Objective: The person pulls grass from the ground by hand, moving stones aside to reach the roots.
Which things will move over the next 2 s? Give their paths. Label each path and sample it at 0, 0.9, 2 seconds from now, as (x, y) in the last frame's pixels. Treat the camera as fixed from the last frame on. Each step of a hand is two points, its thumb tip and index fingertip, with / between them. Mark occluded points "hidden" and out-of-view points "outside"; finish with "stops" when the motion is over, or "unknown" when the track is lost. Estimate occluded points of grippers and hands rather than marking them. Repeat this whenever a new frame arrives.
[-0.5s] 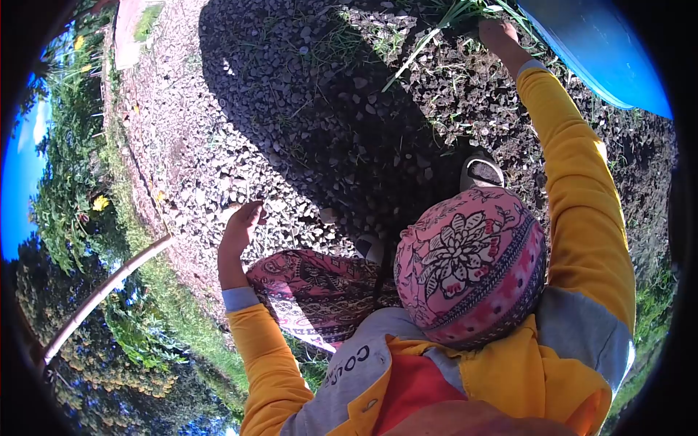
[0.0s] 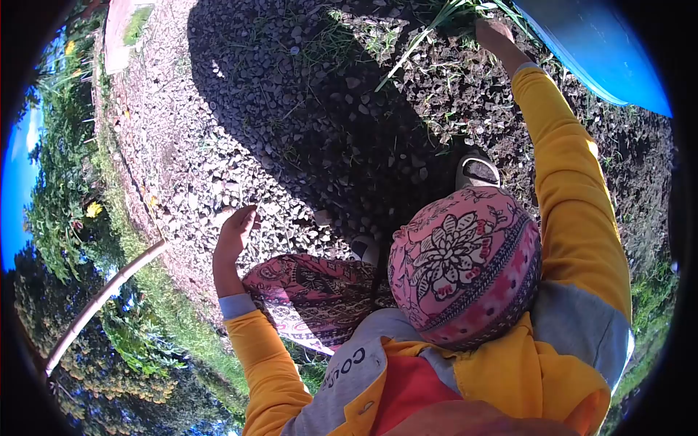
small tuft of green grass: (474, 20) (554, 77) (527, 97)
right hand: (482, 32)/(482, 30) (567, 80)/(568, 71) (535, 94)/(526, 84)

